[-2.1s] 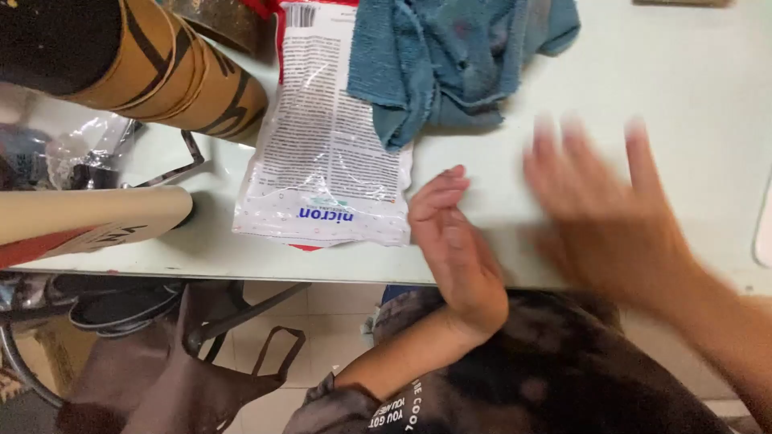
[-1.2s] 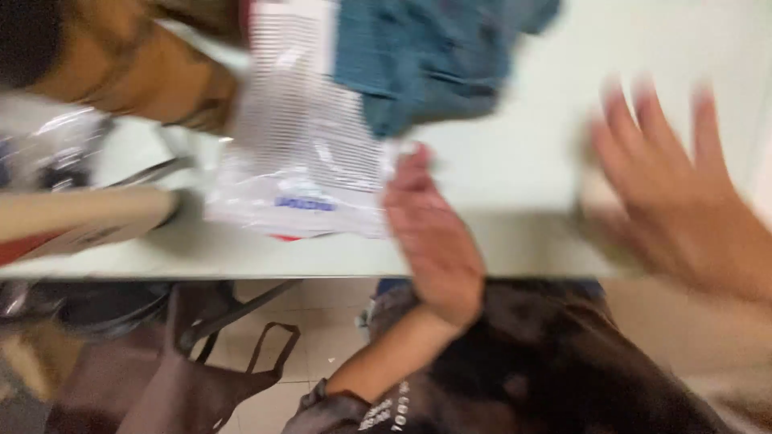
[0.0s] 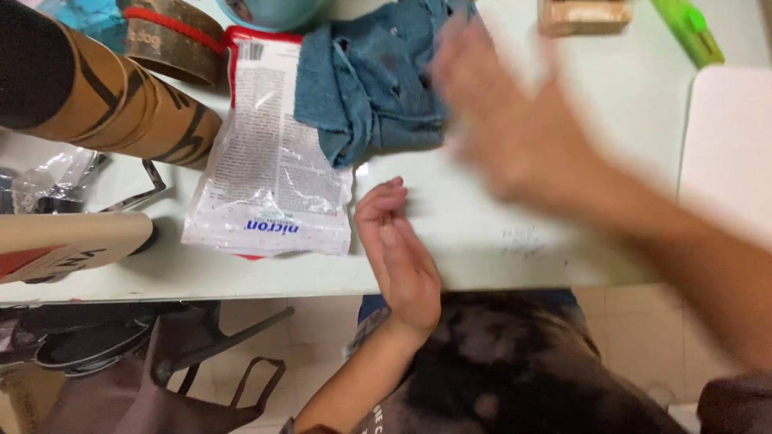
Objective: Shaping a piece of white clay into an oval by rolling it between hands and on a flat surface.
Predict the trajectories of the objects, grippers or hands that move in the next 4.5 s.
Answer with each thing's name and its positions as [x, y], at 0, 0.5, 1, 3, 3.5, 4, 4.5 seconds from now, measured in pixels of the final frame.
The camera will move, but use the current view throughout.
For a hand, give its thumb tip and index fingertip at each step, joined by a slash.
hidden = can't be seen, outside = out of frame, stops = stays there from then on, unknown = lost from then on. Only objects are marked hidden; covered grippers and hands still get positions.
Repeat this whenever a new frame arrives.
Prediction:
white clay lump: [560, 181] [518, 214] hidden [568, 198] [656, 189] [548, 167] [590, 150]
left hand: [383, 229]/[400, 200] [373, 259]/[373, 201] [386, 243]/[403, 195] [376, 258]/[388, 212] [374, 257]/[400, 211] [374, 254]/[395, 218] [385, 244]/[409, 214]
right hand: [462, 153]/[456, 69] [508, 214]/[479, 144] [490, 201]/[514, 106] unknown

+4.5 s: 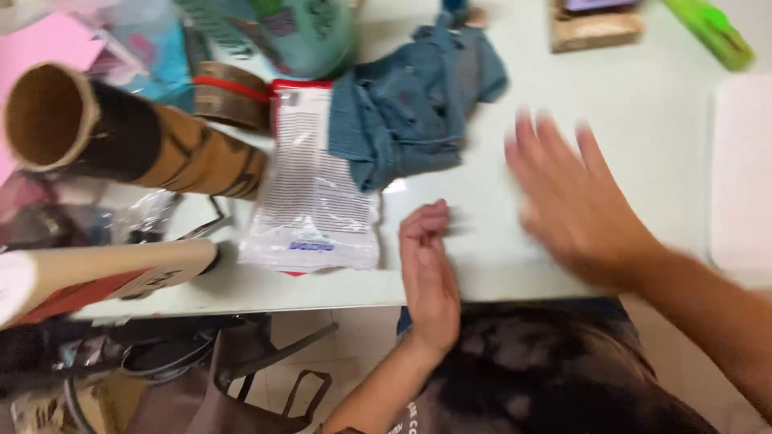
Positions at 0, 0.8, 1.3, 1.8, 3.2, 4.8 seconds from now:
white clay lump: [611, 158] [697, 118] [594, 211] [680, 207] hidden [624, 186]
left hand: [419, 254]/[441, 227] [487, 247]/[483, 191] [501, 152]/[565, 154] [539, 174]/[586, 141] [744, 195]/[753, 99] [657, 207]/[581, 126]
right hand: [538, 216]/[526, 139] [613, 134]/[719, 34] outside/[654, 115] [652, 196]/[632, 130] outside [613, 212]/[601, 141]

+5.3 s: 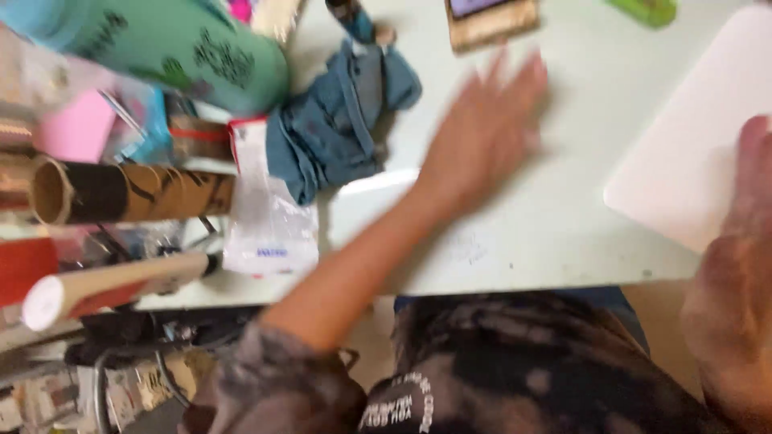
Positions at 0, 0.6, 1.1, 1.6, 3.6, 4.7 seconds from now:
white clay lump: [474, 177] [504, 156] [436, 152] hidden [570, 215] [440, 148]
left hand: [540, 138]/[539, 73] [504, 151]/[524, 103] [344, 202]/[348, 141] [336, 203]/[359, 163] [587, 234]/[575, 153] [314, 235]/[350, 186]
right hand: [737, 243]/outside [677, 159]/[701, 84] [427, 135]/[410, 101] [411, 137]/[423, 80] unknown

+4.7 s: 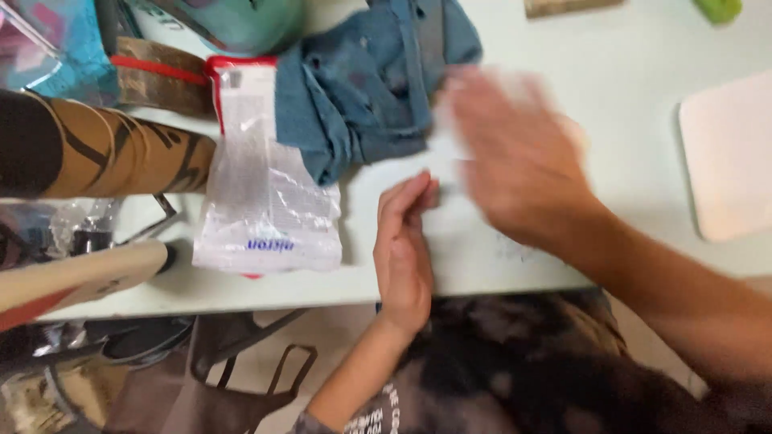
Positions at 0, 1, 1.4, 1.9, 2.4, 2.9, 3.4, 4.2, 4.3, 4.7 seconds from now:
white clay lump: [571, 139] [591, 168] [600, 181] [600, 181] [599, 205] [605, 209] [469, 223] [704, 211] [768, 190] [721, 220]
white rectangular board: [731, 154] [731, 154] [731, 154] [731, 154] [731, 154] outside [732, 161] [627, 192] [602, 185] [594, 159]
left hand: [391, 240]/[419, 176] [391, 221]/[427, 202] [412, 224]/[437, 193] [504, 157]/[493, 104] [543, 142]/[572, 64] [643, 231]/[624, 174] [531, 251]/[478, 175] [645, 291]/[660, 185] [614, 266]/[616, 184] [546, 227]/[534, 166]
right hand: [472, 157]/[455, 100] [497, 162]/[486, 105] [573, 184]/[607, 86] [728, 115]/[729, 46] [672, 153]/[621, 92] [735, 246]/[768, 106] unknown

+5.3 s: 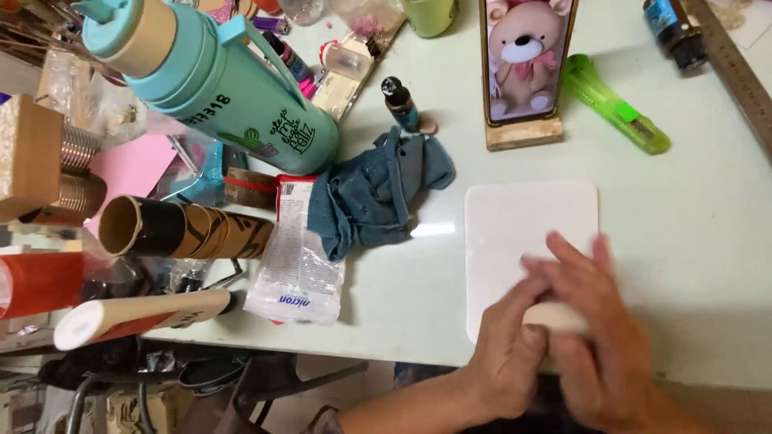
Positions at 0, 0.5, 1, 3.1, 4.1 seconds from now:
white clay lump: [555, 321] [543, 302] [560, 320] hidden [670, 259]
left hand: [527, 333]/[558, 287] [522, 327]/[520, 193] [490, 212]/[528, 190] [455, 303]/[458, 290] [601, 285]/[612, 245]
right hand: [560, 337]/[543, 278] [533, 351]/[522, 258] [638, 242]/[590, 168] unknown

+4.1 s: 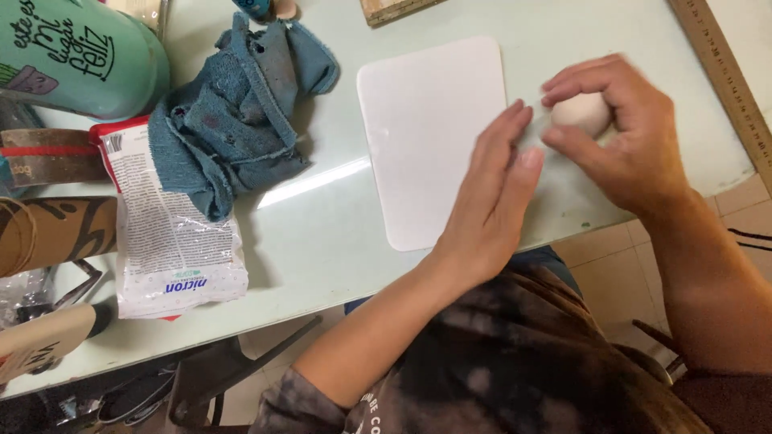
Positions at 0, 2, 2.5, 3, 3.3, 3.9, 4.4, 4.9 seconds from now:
white clay lump: [580, 115] [520, 256] [487, 249] [485, 257] [502, 234] [490, 224] [514, 173] hidden
left hand: [528, 156]/[526, 112] [340, 98]/[389, 25] [344, 228]/[374, 85] [390, 286]/[483, 128] [409, 259]/[512, 131] [457, 232]/[491, 161] [485, 160]/[489, 127] [494, 142]/[497, 106]
right hand: [565, 114]/[561, 93] [597, 222]/[524, 84] [629, 185]/[598, 40] [549, 251]/[503, 181] [564, 185]/[534, 166] [511, 184]/[452, 122] [520, 117]/[492, 115] [521, 91]/[507, 81]

